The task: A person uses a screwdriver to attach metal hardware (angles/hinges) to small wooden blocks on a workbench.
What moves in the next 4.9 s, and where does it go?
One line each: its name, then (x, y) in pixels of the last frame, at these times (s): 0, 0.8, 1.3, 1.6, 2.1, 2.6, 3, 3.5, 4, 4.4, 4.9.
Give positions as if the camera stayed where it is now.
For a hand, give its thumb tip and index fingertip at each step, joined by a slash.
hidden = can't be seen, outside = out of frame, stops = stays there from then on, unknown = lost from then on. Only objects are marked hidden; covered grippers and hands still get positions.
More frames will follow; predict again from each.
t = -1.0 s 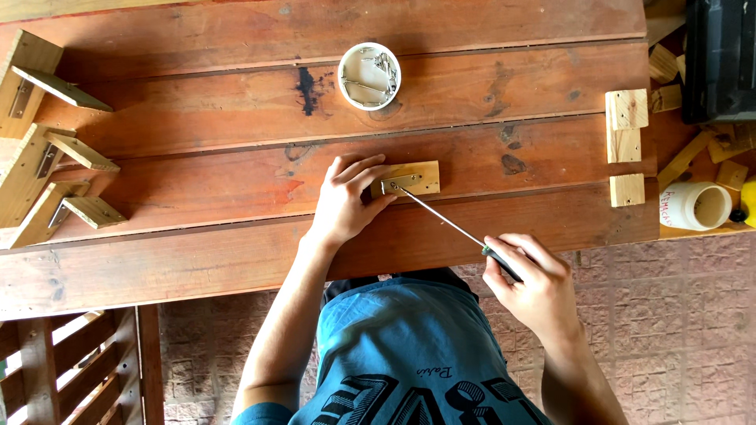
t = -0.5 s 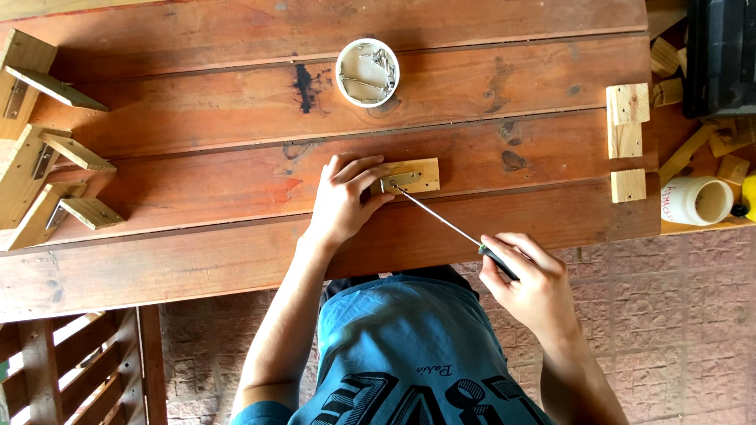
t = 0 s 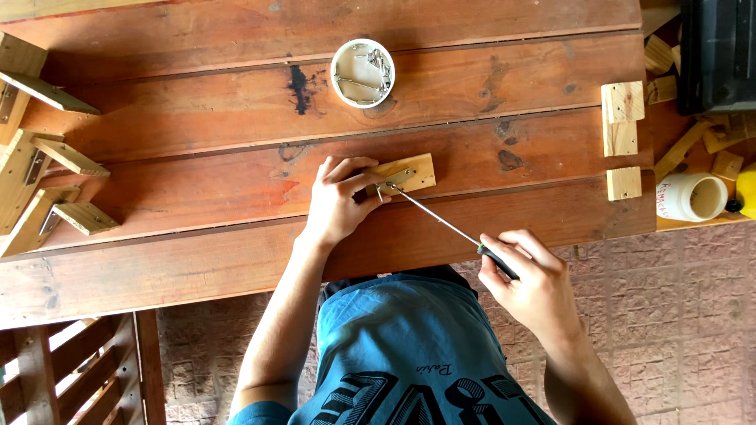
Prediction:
screwdriver with black and green handle: (458, 231) (456, 235) (452, 240) (453, 243) (447, 240) (445, 240) (442, 240) (445, 231) stops
wooden block with metal angle bracket: (400, 176) (395, 178) (395, 180) (396, 178) (391, 164) stops
left hand: (388, 197)/(382, 180) (384, 204)/(376, 193) (383, 205)/(375, 192) (384, 201)/(376, 196) (374, 191)/(374, 190) stops
right hand: (487, 256)/(478, 241) (489, 258)/(484, 251) (480, 261)/(478, 255) (482, 268)/(483, 254) (474, 266)/(470, 248) (472, 265)/(473, 255) (460, 269)/(466, 254) (468, 263)/(470, 243) (471, 257)/(479, 249) stops

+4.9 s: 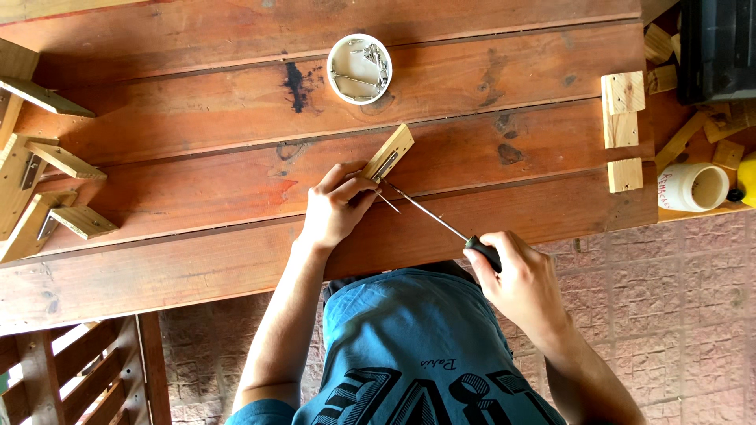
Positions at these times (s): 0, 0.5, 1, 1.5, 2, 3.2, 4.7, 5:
screwdriver with black and green handle: (446, 224) (445, 224) (445, 226) (444, 225) (447, 223) (439, 219) (437, 214) (477, 214)
wooden block with metal angle bracket: (386, 156) (386, 156) (387, 155) (385, 156) (385, 154) (383, 152) (382, 151) (395, 171)
left hand: (373, 191)/(375, 189) (373, 191)/(376, 189) (373, 189)/(376, 188) (374, 189)/(377, 188) (373, 189)/(376, 186) (373, 187)/(374, 185) (374, 187)/(374, 182) (387, 208)/(380, 192)
right hand: (469, 251)/(483, 244) (468, 255)/(482, 249) (465, 258)/(479, 245) (478, 251)/(471, 237) (470, 248)/(471, 237) (462, 242)/(467, 235) (462, 239)/(468, 234) (482, 237)/(494, 222)

